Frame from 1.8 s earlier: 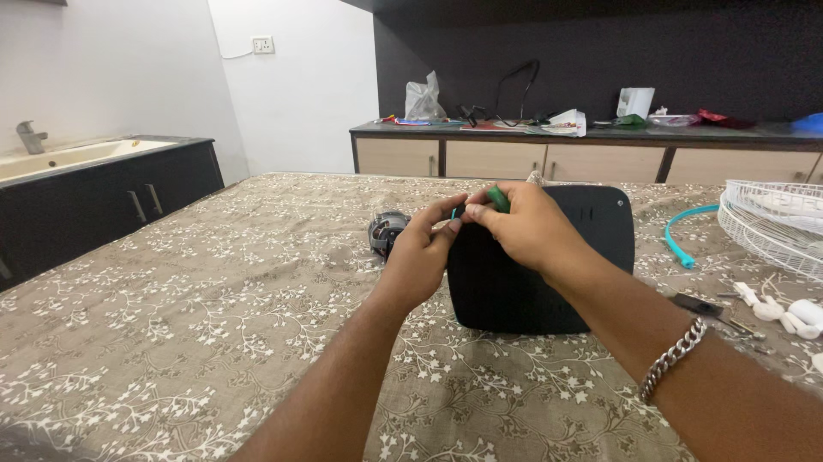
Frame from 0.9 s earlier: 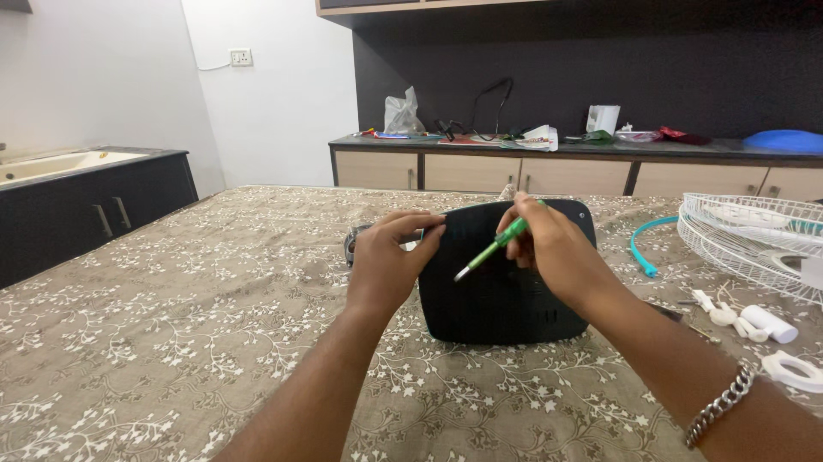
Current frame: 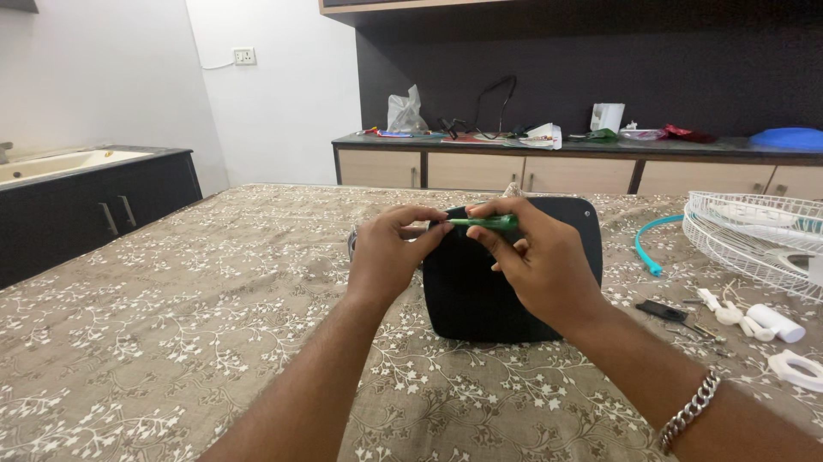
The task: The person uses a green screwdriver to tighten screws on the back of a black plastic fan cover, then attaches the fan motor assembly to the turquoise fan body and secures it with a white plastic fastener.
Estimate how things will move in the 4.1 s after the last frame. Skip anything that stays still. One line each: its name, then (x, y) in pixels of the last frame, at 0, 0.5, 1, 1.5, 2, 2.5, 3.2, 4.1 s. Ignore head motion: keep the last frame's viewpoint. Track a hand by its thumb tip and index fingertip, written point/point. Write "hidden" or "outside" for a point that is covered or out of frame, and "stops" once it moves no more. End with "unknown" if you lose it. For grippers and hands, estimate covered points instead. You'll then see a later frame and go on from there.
green screwdriver: (478, 222) (478, 222) (470, 220) (469, 221) (469, 229) (464, 226) (458, 221) (446, 223)
right hand: (473, 235)/(476, 213) (471, 236)/(480, 216) (464, 233)/(471, 209) (466, 230)/(448, 197) (474, 242)/(473, 221) (469, 250)/(469, 239) (461, 233)/(443, 192) (452, 241)/(434, 195)

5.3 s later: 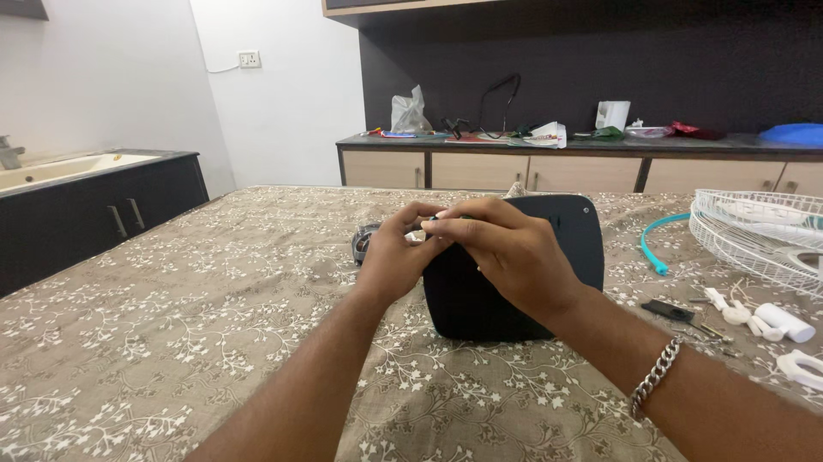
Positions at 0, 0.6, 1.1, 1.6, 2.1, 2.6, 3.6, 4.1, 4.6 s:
green screwdriver: hidden hidden hidden hidden (446, 222) (494, 209) (578, 187) (722, 338) (694, 344)
small silver screw: hidden hidden hidden hidden (433, 223) (435, 222) (437, 220) (436, 219) (448, 209)
left hand: (449, 237)/(441, 215) (450, 239)/(443, 210) (449, 235)/(441, 215) (448, 237)/(442, 212) (449, 235)/(436, 216) (442, 242)/(442, 213) (459, 252)/(421, 212) (470, 303)/(446, 295) (474, 280)/(454, 283)
right hand: (454, 237)/(436, 220) (445, 245)/(424, 214) (455, 237)/(436, 208) (449, 238)/(431, 216) (457, 236)/(435, 197) (449, 245)/(429, 219) (561, 185)/(549, 189) (679, 355)/(690, 357) (659, 364)/(681, 364)

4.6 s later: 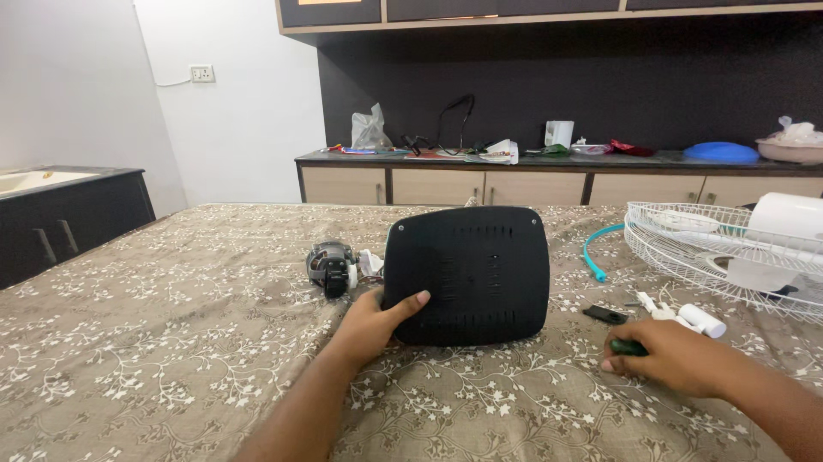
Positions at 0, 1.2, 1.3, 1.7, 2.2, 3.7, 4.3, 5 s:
black plastic fan base cover: (468, 276) (453, 231) stops
green screwdriver: (626, 346) (462, 314) (461, 313) (461, 315) (457, 317) (468, 304) (447, 313) (443, 315)
small silver screw: (400, 228) (369, 223) (373, 222) (374, 220) (382, 219) (367, 217) stops
left hand: (425, 296)/(409, 300) (410, 284)/(415, 281) (412, 285)/(416, 283) (412, 284)/(416, 283) (417, 285)/(420, 284) (402, 280)/(410, 281) stops
right hand: (597, 367)/(617, 367) (443, 320)/(435, 319) (445, 320)/(438, 322) (436, 314)/(437, 313) (436, 325)/(448, 321) (461, 313)/(451, 302) (444, 331)/(444, 285) (437, 332)/(421, 301)

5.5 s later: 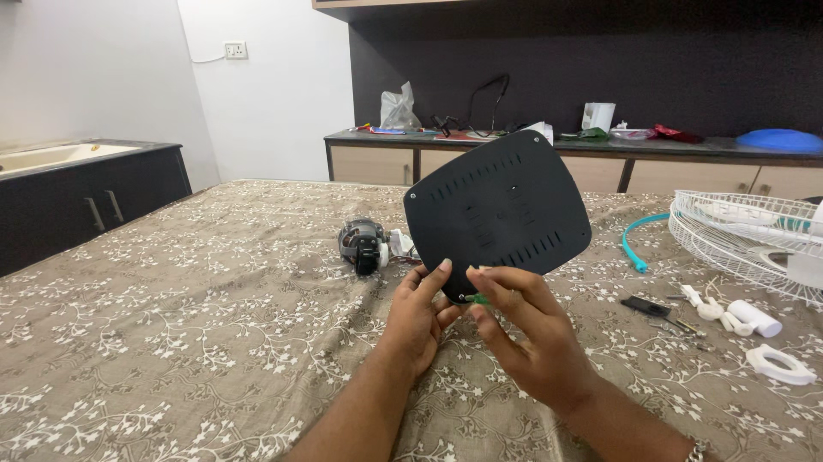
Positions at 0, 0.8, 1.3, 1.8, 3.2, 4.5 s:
black plastic fan base cover: (498, 216) (499, 215) (496, 215) (499, 217) (503, 223) (484, 227)
green screwdriver: (478, 299) (471, 298) (476, 304) hidden hidden (612, 271)
small silver screw: (462, 296) (460, 296) (458, 296) (460, 299) hidden (433, 301)
left hand: (443, 262)/(446, 266) (443, 264)/(445, 267) (441, 261)/(443, 263) (442, 263)/(446, 267) (446, 266)/(446, 269) (415, 263)/(421, 263)
right hand: (478, 316)/(472, 279) (479, 316)/(468, 282) (471, 326)/(467, 279) (474, 325)/(467, 289) (481, 322)/(461, 303) (589, 277)/(589, 289)

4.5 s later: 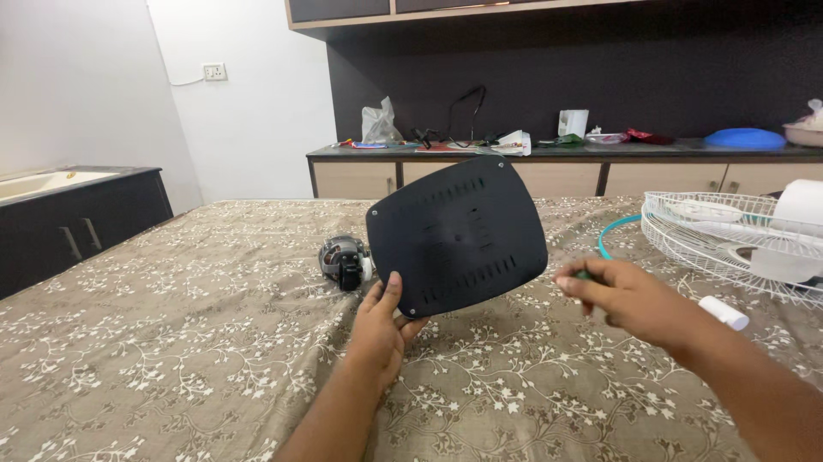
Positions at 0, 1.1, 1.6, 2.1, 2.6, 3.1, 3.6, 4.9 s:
black plastic fan base cover: (458, 236) (440, 264) (444, 243) (436, 243) (441, 244) stops
green screwdriver: (581, 273) (613, 309) (555, 285) (575, 292) (560, 291) (566, 287) (568, 289) (584, 275)
small silver screw: (374, 212) (373, 196) (366, 196) (348, 218) (356, 213) (368, 202) (369, 198) (365, 203)
small silver screw: (411, 312) hidden (374, 303) (381, 317) (383, 315) (389, 310) stops
left hand: (392, 275)/(399, 274) (348, 281)/(388, 289) (471, 291)/(464, 284) (469, 282)/(474, 284) (475, 287)/(473, 290) (485, 289)/(479, 284) (484, 289)/(467, 283) (499, 290)/(472, 277)
right hand: (559, 280)/(561, 291) (587, 311)/(592, 324) (533, 286)/(528, 296) (550, 292)/(542, 293) (536, 288)/(524, 282) (533, 287)/(530, 291) (530, 282)/(536, 286) (571, 283)/(571, 269)

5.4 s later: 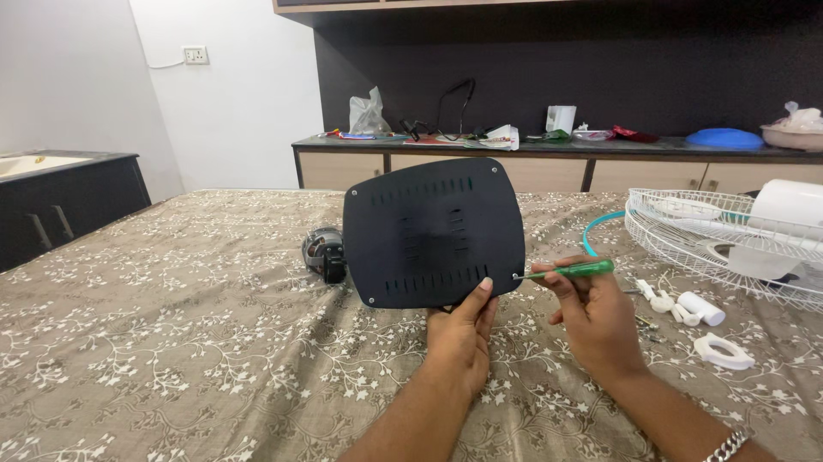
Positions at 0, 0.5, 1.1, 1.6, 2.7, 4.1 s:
green screwdriver: (568, 269) (567, 272) (550, 272) (543, 276) (542, 274) (551, 279)
small silver screw: (354, 191) (357, 191) (362, 190) (368, 187) (365, 186) (373, 180)
right hand: (552, 281)/(556, 267) (549, 281)/(551, 271) (538, 287)/(548, 245) (550, 284)/(544, 255) stops

